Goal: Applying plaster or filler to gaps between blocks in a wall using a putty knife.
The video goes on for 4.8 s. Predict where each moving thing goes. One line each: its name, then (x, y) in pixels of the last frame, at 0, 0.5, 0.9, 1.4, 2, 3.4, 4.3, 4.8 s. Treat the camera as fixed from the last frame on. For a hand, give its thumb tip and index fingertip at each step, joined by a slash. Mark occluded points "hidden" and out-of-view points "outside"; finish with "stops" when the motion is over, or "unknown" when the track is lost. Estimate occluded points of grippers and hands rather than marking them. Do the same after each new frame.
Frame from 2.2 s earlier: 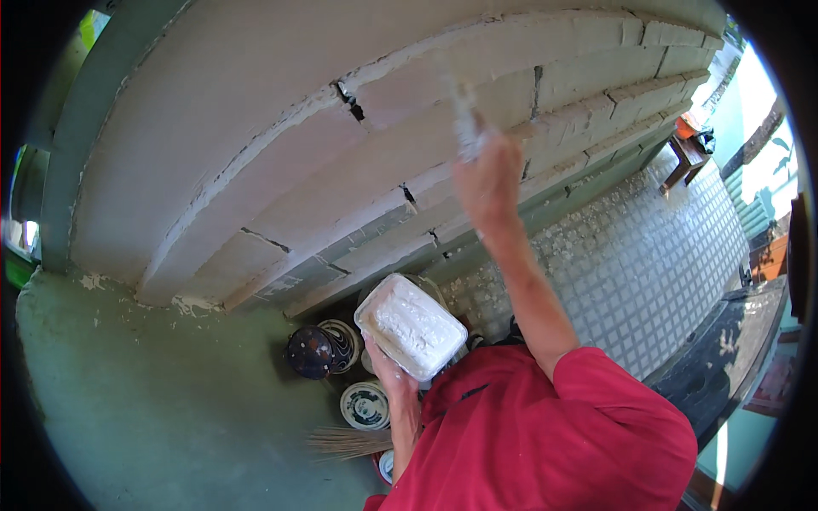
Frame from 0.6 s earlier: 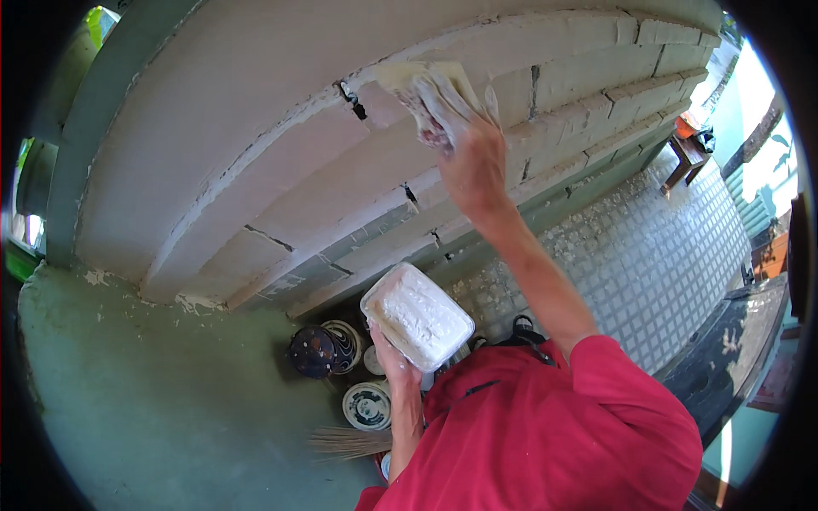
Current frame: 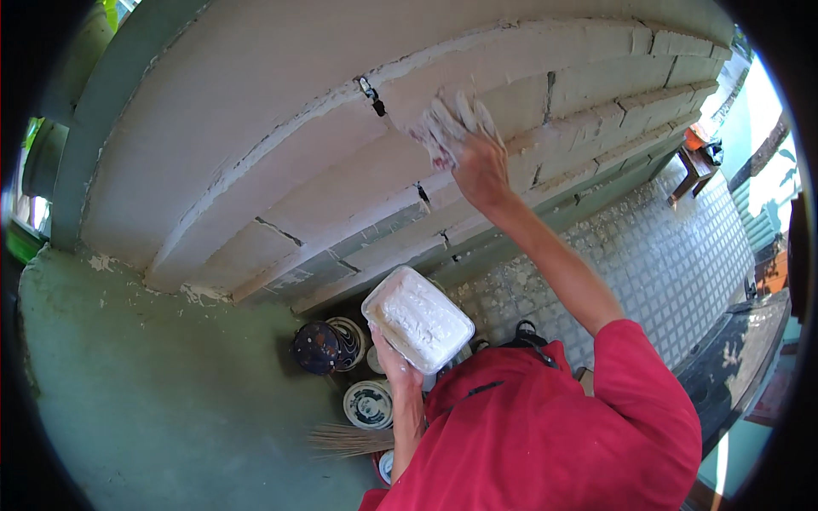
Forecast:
rectangular plastic tub of white filler: (424, 317) (424, 316) (424, 316) (428, 316) (420, 328) hidden (397, 335) (410, 321)
wide putty knife coated in filler: (441, 118) (449, 98) (460, 102) (408, 110) (405, 105) (340, 159) (394, 143) (411, 105)
right hand: (445, 148)/(432, 117) (455, 143)/(450, 109) (449, 158)/(446, 131) (418, 162)/(409, 120) (418, 141)/(400, 106) (369, 189)/(356, 145) (404, 175)/(403, 174) (429, 138)/(418, 112)

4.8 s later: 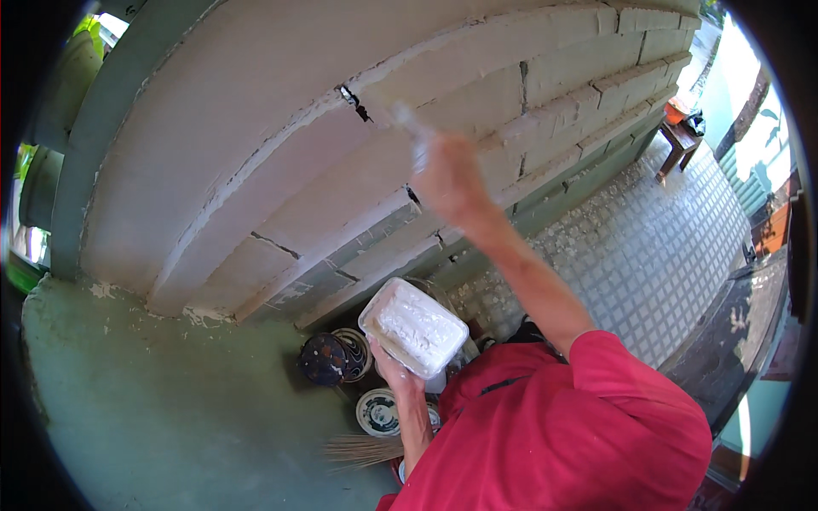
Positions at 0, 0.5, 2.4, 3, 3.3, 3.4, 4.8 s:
wide putty knife coated in filler: (403, 119) (438, 111) (473, 108) (441, 126) (419, 154) (430, 159) (452, 113)
right hand: (422, 150)/(410, 125) (441, 147)/(435, 140) (473, 141)/(473, 115) (446, 157)/(447, 111) (428, 183)/(426, 141) (437, 181)/(438, 145) (455, 156)/(452, 134)

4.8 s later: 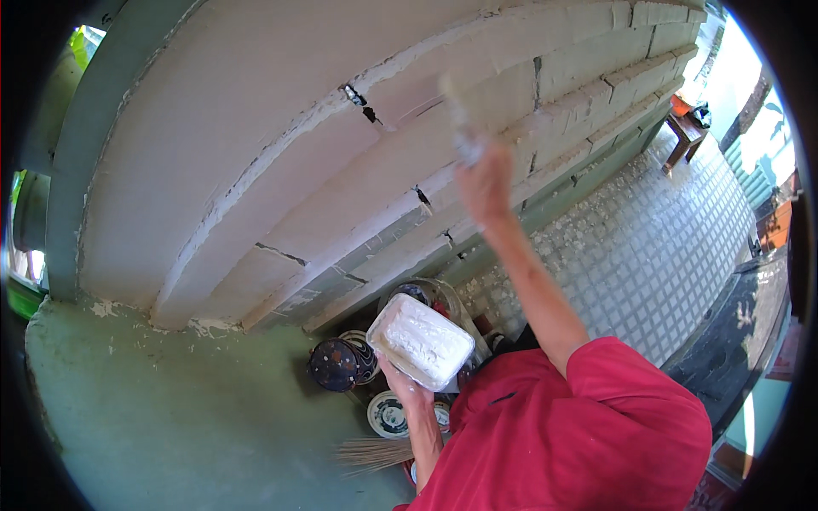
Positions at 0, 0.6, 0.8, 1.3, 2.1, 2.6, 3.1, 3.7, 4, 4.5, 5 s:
rectangular plastic tub of white filler: (421, 342) (425, 333) (433, 325) (500, 271) (584, 225) (599, 220) (598, 215) (597, 205) (593, 205) (588, 211) (585, 212)
wide putty knife coated in filler: (460, 115) (425, 114) (417, 171) (537, 246) (610, 209) (613, 220) (634, 193) (631, 181) (622, 186) (611, 203) (605, 207)
left hand: (377, 353)/(389, 330) (379, 345)/(392, 322) (387, 331)/(401, 308) (450, 271)/(466, 252) (553, 220)/(559, 216) (575, 218)/(575, 211) (563, 208)/(566, 197) (568, 196)/(570, 196) (570, 197)/(569, 196) (561, 203)/(561, 202) (561, 205)/(560, 204)
right hand: (465, 160)/(461, 137) (446, 160)/(434, 124) (448, 202)/(432, 175) (551, 259)/(549, 242) (619, 224)/(615, 213) (624, 227)/(615, 212) (645, 201)/(639, 191) (632, 189)/(621, 169) (622, 193)/(616, 181) (623, 212)/(614, 196) (615, 220)/(612, 211)

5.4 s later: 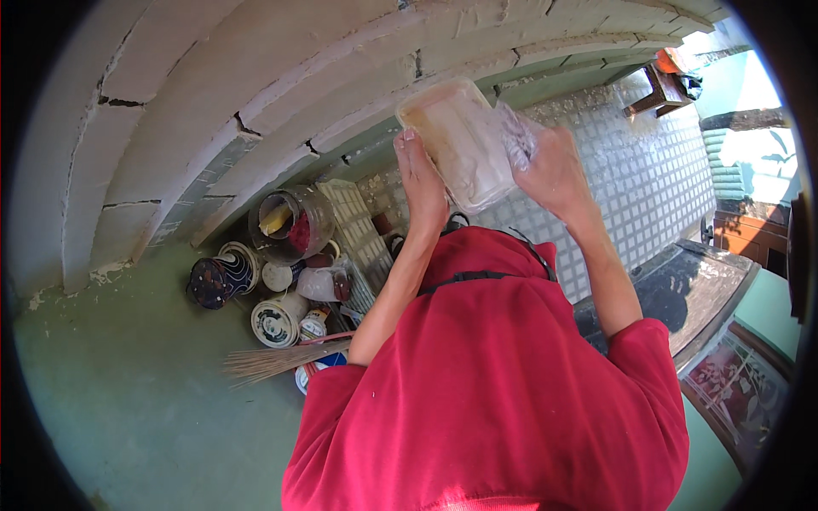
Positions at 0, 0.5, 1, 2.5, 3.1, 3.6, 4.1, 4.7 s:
rectangular plastic tub of white filler: (460, 143) (465, 133) (430, 80) (347, 60) (339, 150) (335, 181) (342, 188) (356, 191)
wide putty knife coated in filler: (514, 133) (512, 112) (487, 65) outside outside outside outside outside
left hand: (408, 136)/(419, 123) (406, 122)/(425, 108) (356, 71)/(388, 57) (273, 62)/(304, 44) (278, 153)/(305, 133) (280, 185)/(303, 164) (289, 193)/(309, 169) (305, 195)/(325, 171)
right hand: (514, 149)/(513, 134) (521, 139)/(519, 117) (502, 98)/(490, 73) outside outside outside outside outside

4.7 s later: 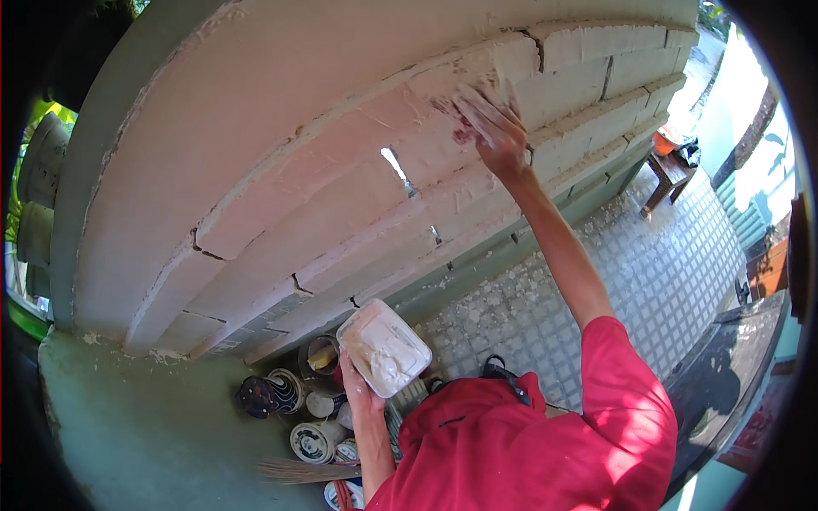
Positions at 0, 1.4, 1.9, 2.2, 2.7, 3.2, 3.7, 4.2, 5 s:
rectangular plastic tub of white filler: (383, 347) (346, 374) (352, 372) (355, 371) (375, 375) (372, 378) (374, 372) (381, 374) (391, 359)
wide putty knife coated in filler: (463, 97) (316, 174) (284, 208) (386, 168) (368, 165) (417, 172) (432, 125) (460, 99) (482, 129)
left hand: (344, 347)/(361, 330) (310, 377)/(327, 360) unknown
right hand: (472, 124)/(460, 107) (329, 217)/(318, 186) (302, 244)/(292, 218) (398, 195)/(396, 166) (389, 194)/(367, 182) (418, 194)/(414, 178) (448, 154)/(428, 137) (468, 133)/(458, 119) (487, 151)/(485, 133)

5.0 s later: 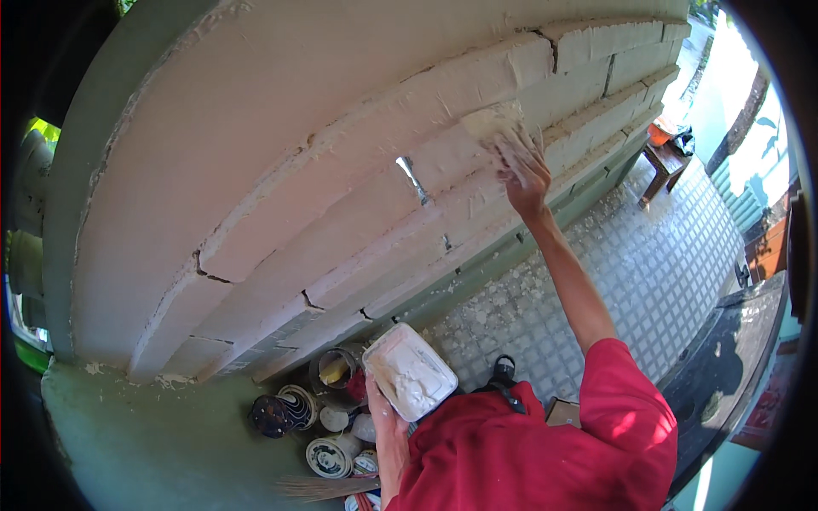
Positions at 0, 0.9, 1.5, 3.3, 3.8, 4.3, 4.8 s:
rectangular plastic tub of white filler: (410, 372) (382, 377) (380, 379) (372, 391) (369, 389) (366, 389) (379, 380)
wide putty knife coated in filler: (496, 132) (397, 153) (378, 174) (366, 197) (431, 159) (307, 234) (527, 104)
left hand: (369, 370)/(387, 354) (341, 377)/(359, 360) (340, 379)/(358, 364) (334, 392)/(352, 375) (331, 394)/(348, 376) (328, 390)/(346, 373) (341, 379)/(359, 362)
right hand: (501, 153)/(499, 135) (407, 196)/(405, 162) (382, 212)/(377, 185) (373, 218)/(356, 203) (431, 193)/(430, 165) (332, 270)/(315, 240) (528, 140)/(523, 110)

